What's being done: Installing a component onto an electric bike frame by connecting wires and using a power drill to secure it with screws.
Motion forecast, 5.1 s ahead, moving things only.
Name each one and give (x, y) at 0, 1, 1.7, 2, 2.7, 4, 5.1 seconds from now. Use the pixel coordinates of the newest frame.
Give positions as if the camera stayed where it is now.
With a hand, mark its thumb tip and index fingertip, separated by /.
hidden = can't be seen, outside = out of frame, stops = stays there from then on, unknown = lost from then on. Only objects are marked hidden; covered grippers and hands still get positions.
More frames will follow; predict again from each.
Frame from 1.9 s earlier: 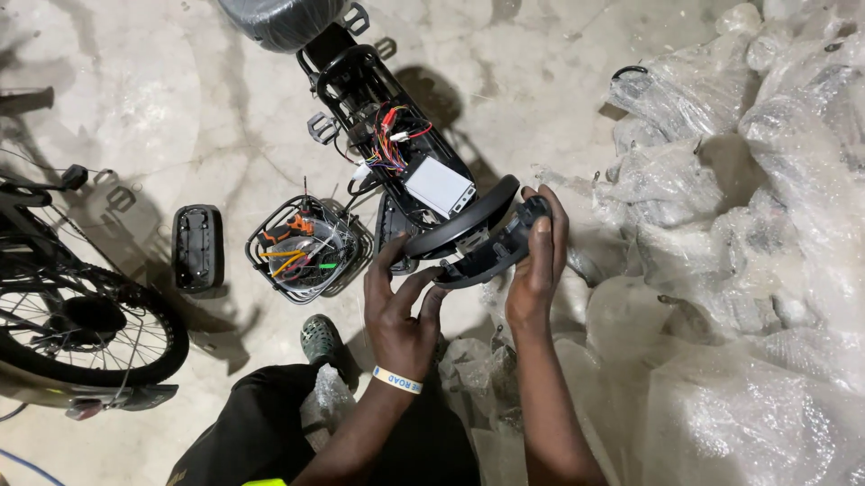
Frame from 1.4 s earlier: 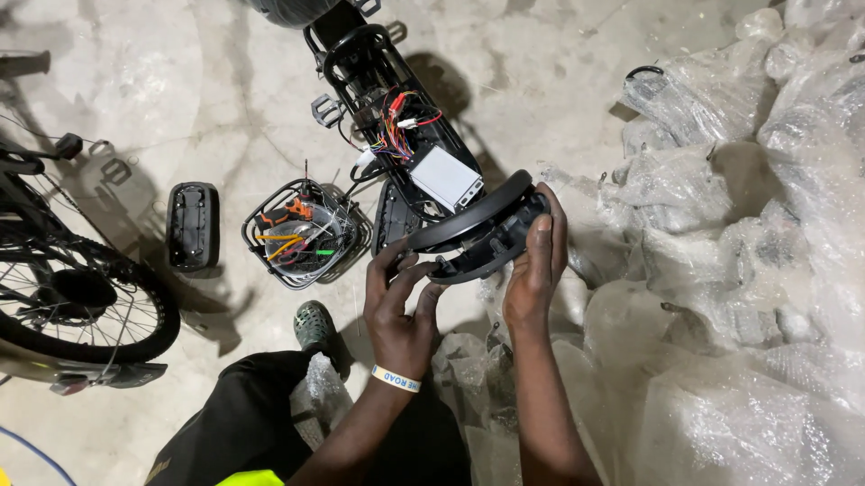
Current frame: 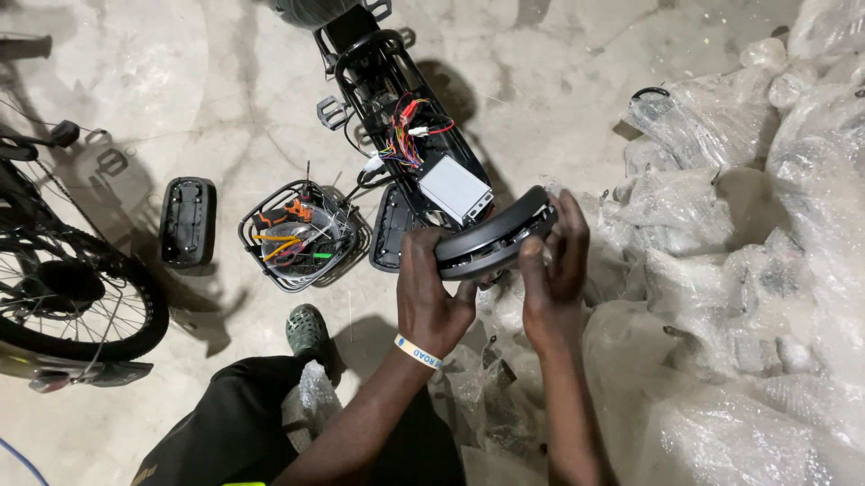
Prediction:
left hand: (481, 271)/(444, 233) (461, 280)/(442, 236) (460, 276)/(444, 237) (457, 279)/(440, 227) (459, 267)/(438, 222) (467, 272)/(443, 232) (465, 276)/(447, 236)
right hand: (532, 237)/(559, 197) (488, 280)/(503, 242) (490, 266)/(515, 240) (517, 262)/(546, 209) (521, 253)/(546, 212) (493, 281)/(512, 251) (507, 263)/(522, 239)

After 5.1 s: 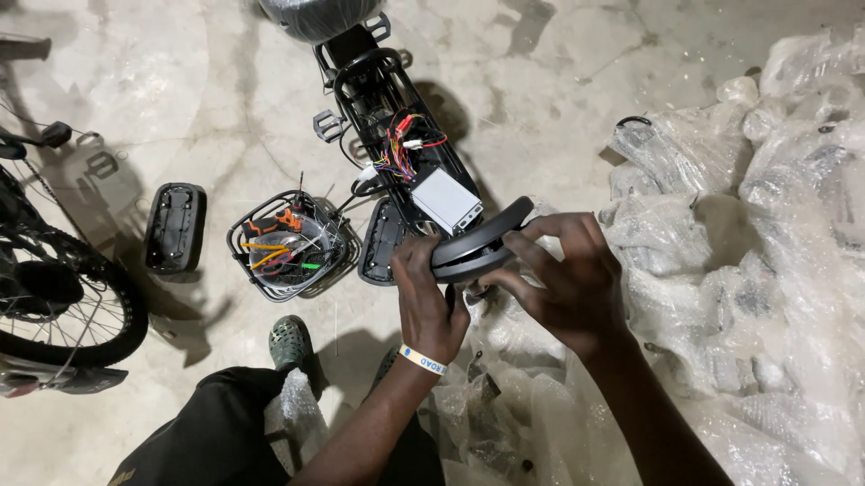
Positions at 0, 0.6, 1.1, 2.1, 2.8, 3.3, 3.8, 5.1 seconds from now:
curved black plastic backrest cover: (484, 262) (489, 252) (481, 251) (473, 243) (457, 237) (452, 239) (475, 250) (462, 225)
left hand: (453, 281)/(436, 239) (455, 279)/(438, 242) (463, 275)/(434, 241) (408, 221)/(433, 246) (410, 217)/(434, 242) (407, 203)/(428, 238) (394, 219)/(422, 250) (429, 194)/(431, 224)
right hand: (494, 267)/(508, 242) (544, 197)/(525, 204) (540, 198)/(520, 204) (544, 190)/(516, 203) (479, 200)/(468, 218) (485, 193)/(467, 222) (539, 182)/(510, 208) (492, 173)/(484, 201)

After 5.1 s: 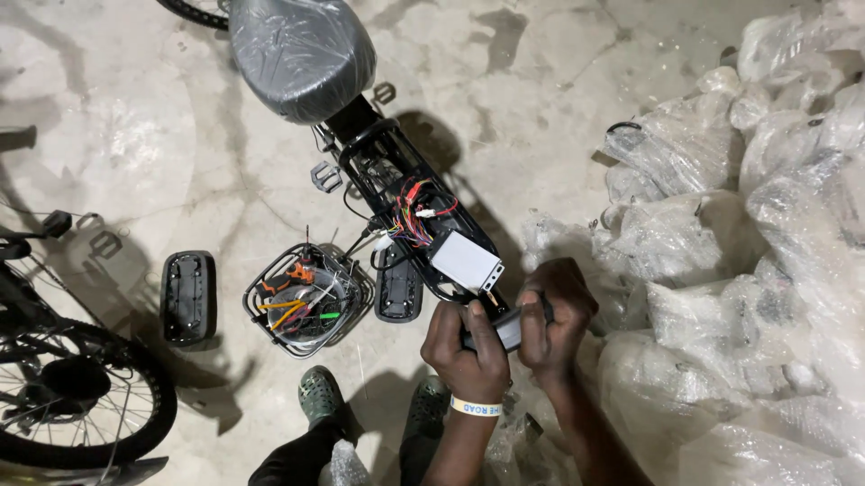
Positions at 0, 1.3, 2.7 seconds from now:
black wire basket of tools: (308, 300) (267, 284) outside
left hand: (469, 301)/(473, 324) (238, 311)/(241, 320) outside
right hand: (534, 287)/(525, 303) (290, 260)/(302, 263) outside

